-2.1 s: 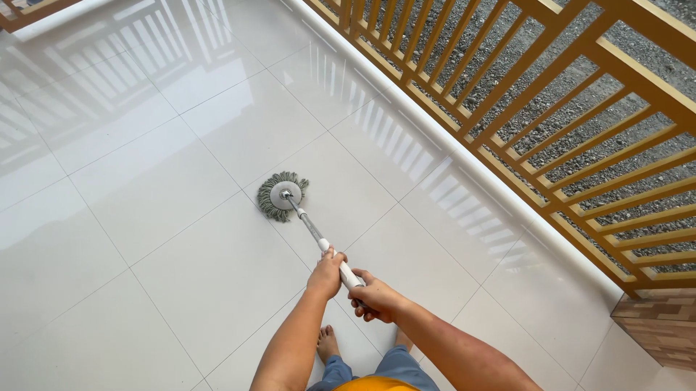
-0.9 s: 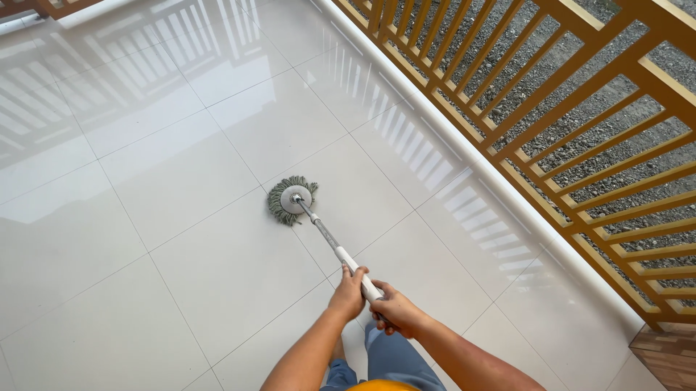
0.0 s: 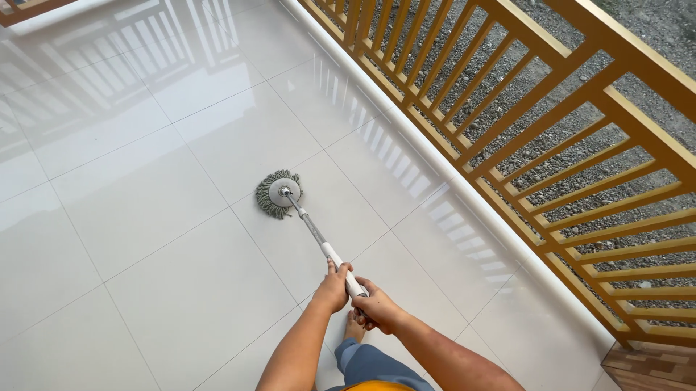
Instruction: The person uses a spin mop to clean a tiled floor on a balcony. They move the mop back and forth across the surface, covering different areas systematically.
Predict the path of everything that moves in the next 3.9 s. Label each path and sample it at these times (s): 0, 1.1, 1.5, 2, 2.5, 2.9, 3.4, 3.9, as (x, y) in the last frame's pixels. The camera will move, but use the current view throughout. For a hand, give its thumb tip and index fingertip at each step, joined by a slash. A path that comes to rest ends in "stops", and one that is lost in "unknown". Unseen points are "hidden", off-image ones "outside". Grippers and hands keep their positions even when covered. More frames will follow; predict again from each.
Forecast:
spin mop with grey-green round head: (307, 220) (368, 201) (360, 203) (332, 177) (308, 156) (293, 149) (291, 137) (300, 132)
left hand: (343, 288)/(351, 273) (400, 264)/(404, 250) (397, 266)/(399, 250) (372, 226)/(374, 215) (352, 194)/(351, 184) (336, 188)/(337, 176) (331, 168)/(333, 161) (333, 166)/(338, 157)
right hand: (358, 304)/(355, 279) (417, 274)/(410, 256) (418, 274)/(408, 256) (385, 230)/(378, 218) (356, 186)/(348, 181) (340, 180)/(334, 175) (332, 160)/(324, 157) (335, 152)/(331, 149)

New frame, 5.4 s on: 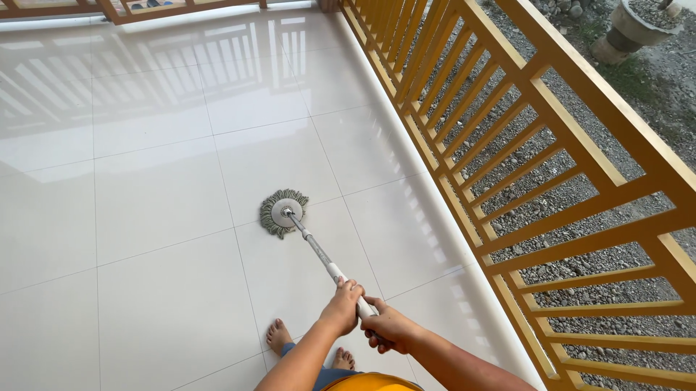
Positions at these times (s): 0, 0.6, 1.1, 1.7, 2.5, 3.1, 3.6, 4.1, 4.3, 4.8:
spin mop with grey-green round head: (310, 239) (302, 229) (295, 221) (290, 227) (286, 239) (268, 247) (261, 259) (239, 280) (227, 275) (219, 294)
left hand: (353, 309)/(363, 298) (341, 288)/(350, 277) (330, 277)/(339, 265) (332, 281)/(339, 270) (329, 294)/(339, 284) (317, 300)/(325, 289) (316, 306)/(323, 295) (307, 333)/(315, 320) (283, 323)/(292, 310) (291, 339)/(297, 325)
right hand: (366, 326)/(363, 300) (354, 303)/(351, 278) (343, 287)/(340, 265) (343, 294)/(344, 273) (349, 313)/(343, 286) (335, 318)/(329, 289) (333, 325)/(325, 296) (327, 356)/(317, 324) (296, 344)/(293, 313) (303, 365)/(294, 331)

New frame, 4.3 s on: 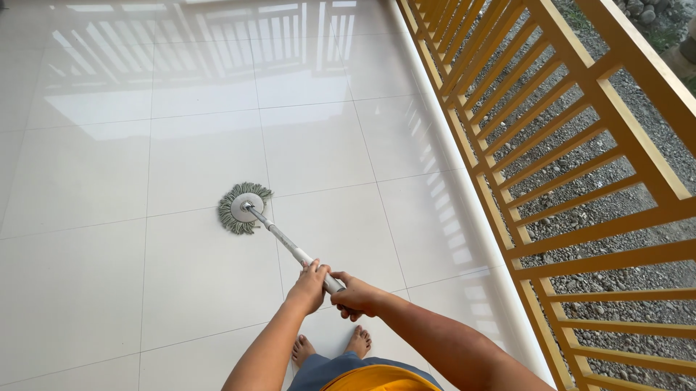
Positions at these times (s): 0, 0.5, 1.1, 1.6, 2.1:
spin mop with grey-green round head: (275, 231) (268, 246) (258, 245) (250, 239) (237, 234)
left hand: (320, 284)/(329, 274) (328, 299)/(334, 287) (322, 298)/(327, 286) (308, 298)/(315, 281) (285, 289)/(294, 275)
right hand: (337, 301)/(332, 275) (344, 319)/(335, 289) (335, 315)/(325, 287) (318, 313)/(313, 284) (290, 303)/(291, 276)

